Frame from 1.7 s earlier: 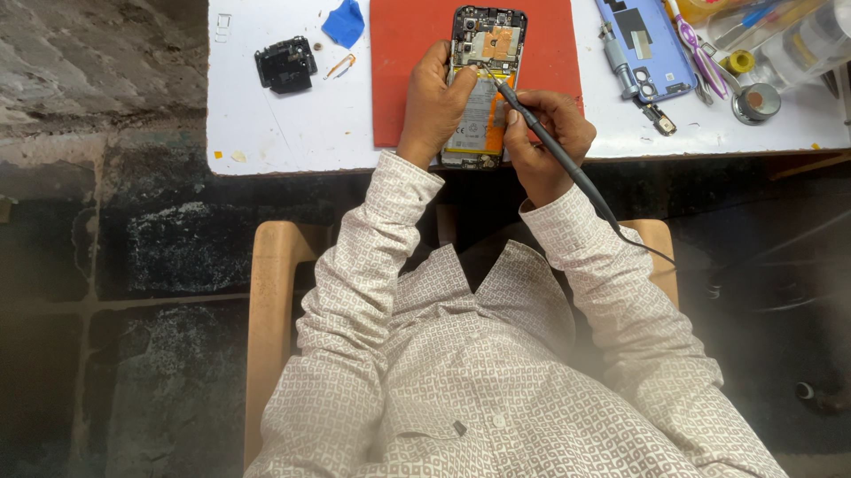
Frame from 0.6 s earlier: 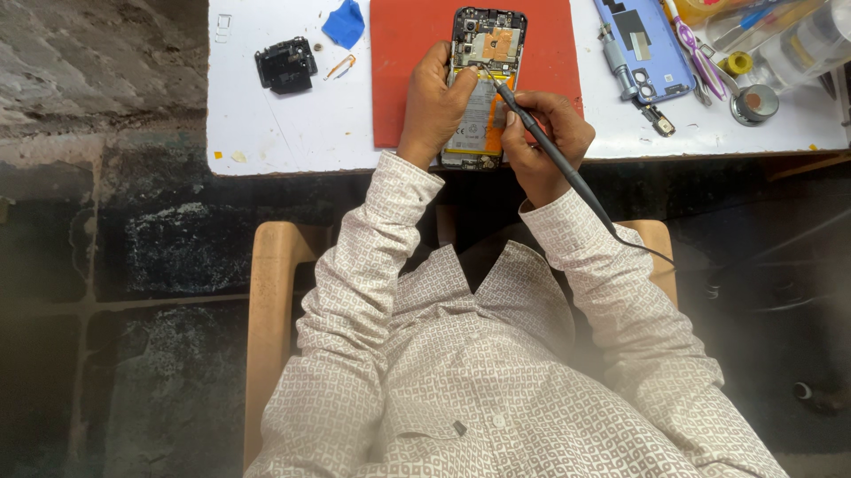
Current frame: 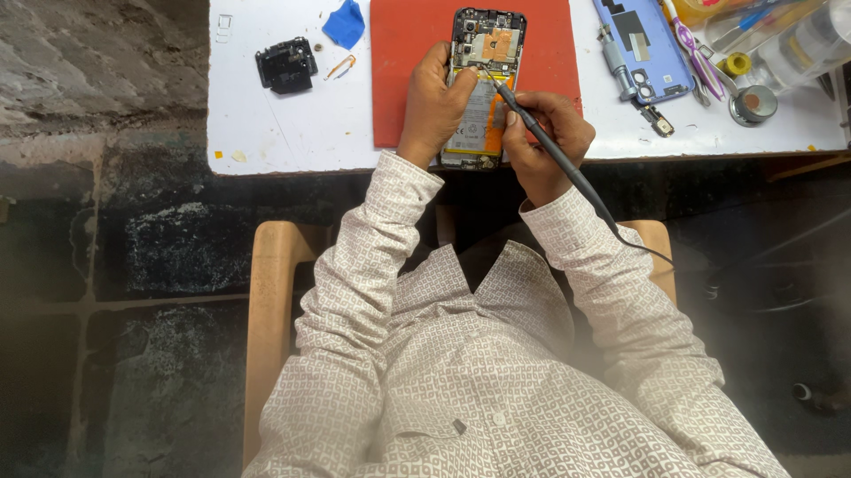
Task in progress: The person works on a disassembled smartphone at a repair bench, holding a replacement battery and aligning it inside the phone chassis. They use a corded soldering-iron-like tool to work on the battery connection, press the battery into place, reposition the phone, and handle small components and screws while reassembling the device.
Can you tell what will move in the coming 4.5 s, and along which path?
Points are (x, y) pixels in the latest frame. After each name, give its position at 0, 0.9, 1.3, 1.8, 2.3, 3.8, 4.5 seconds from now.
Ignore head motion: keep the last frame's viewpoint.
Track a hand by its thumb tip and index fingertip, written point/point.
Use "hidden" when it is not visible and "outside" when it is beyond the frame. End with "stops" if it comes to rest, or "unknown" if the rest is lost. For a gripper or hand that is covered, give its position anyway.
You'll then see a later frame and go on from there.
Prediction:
opened smartphone with exposed battery: (480, 89) (483, 98) (454, 107) (457, 124) (464, 123) stops
black corded soldering iron: (548, 145) (564, 107) (599, 128) (594, 140) (596, 150) (523, 141) (522, 142)
left hand: (473, 68)/(473, 66) (475, 72)/(484, 67) (471, 79)/(473, 73) (452, 105)/(452, 87) (465, 116)/(460, 112) (461, 115)/(461, 112) (462, 112)/(453, 114)
right hand: (515, 111)/(522, 97) (540, 79)/(557, 51) (576, 97)/(593, 70) (571, 120)/(587, 97) (581, 132)/(593, 114) (482, 118)/(496, 106) (486, 116)/(498, 104)

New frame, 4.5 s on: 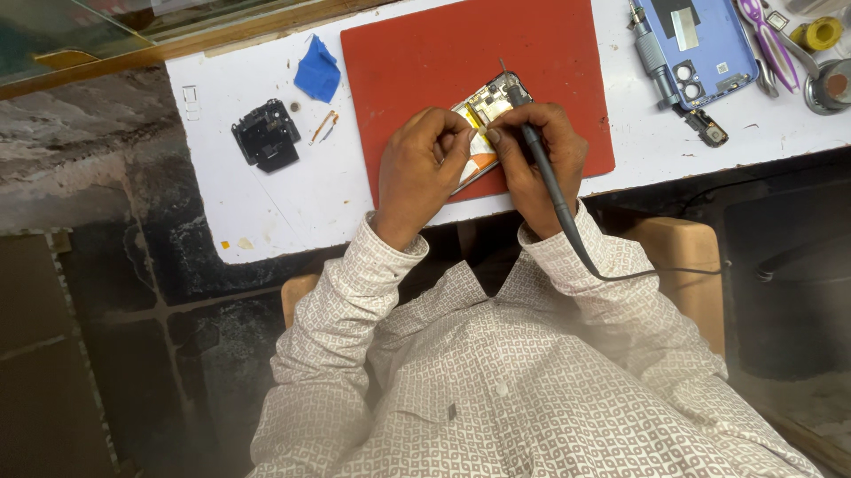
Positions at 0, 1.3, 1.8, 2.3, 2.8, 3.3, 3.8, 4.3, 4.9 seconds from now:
black corded soldering iron: (541, 159) (587, 187) (576, 199) (564, 208) (552, 210) (549, 211) (547, 212) (544, 212) (539, 212)
right hand: (498, 130)/(510, 118) (561, 162)/(572, 141) (539, 170)/(550, 151) (522, 171)/(529, 155) (512, 172)/(521, 155) (509, 173)/(519, 155) stops

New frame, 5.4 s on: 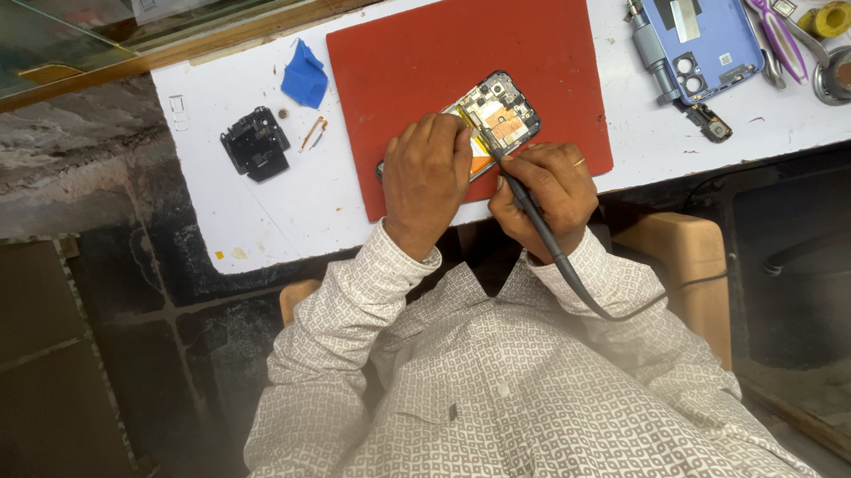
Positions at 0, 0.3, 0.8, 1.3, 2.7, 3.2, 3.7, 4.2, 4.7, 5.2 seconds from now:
black corded soldering iron: (532, 215) (523, 218) (525, 218) (526, 218) (525, 219) (529, 218) (537, 216) (678, 210) outside outside
left hand: (467, 130)/(456, 134) (466, 130)/(455, 135) (467, 130)/(458, 134) (468, 130)/(457, 135) (469, 130)/(458, 135) (466, 130)/(457, 135) (465, 129)/(456, 134) (443, 122)/(439, 121) (287, 129)/(283, 131) (294, 139)/(290, 140)
right hand: (504, 177)/(509, 158) (498, 177)/(503, 160) (500, 176)/(505, 161) (500, 177)/(505, 162) (502, 178)/(507, 165) (502, 177)/(510, 163) (506, 174)/(516, 162) (652, 171)/(675, 162) outside outside

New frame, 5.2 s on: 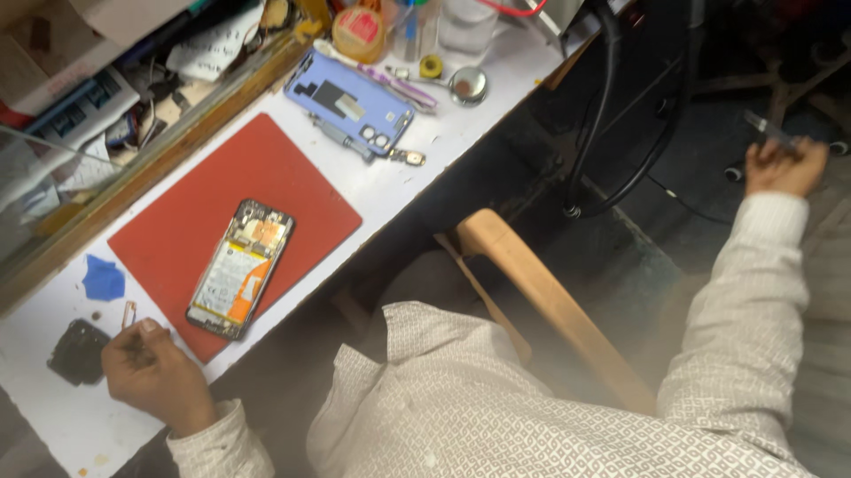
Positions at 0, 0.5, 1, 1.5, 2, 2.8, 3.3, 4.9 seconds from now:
left hand: (151, 328)/(150, 330) (162, 338)/(161, 341) (168, 331)/(166, 338) (174, 324)/(168, 334) (174, 323)/(171, 336) (179, 321)/(175, 332) (192, 315)/(186, 325) (281, 297)/(252, 287)
right hand: (821, 120)/(808, 127) outside outside outside outside outside outside unknown

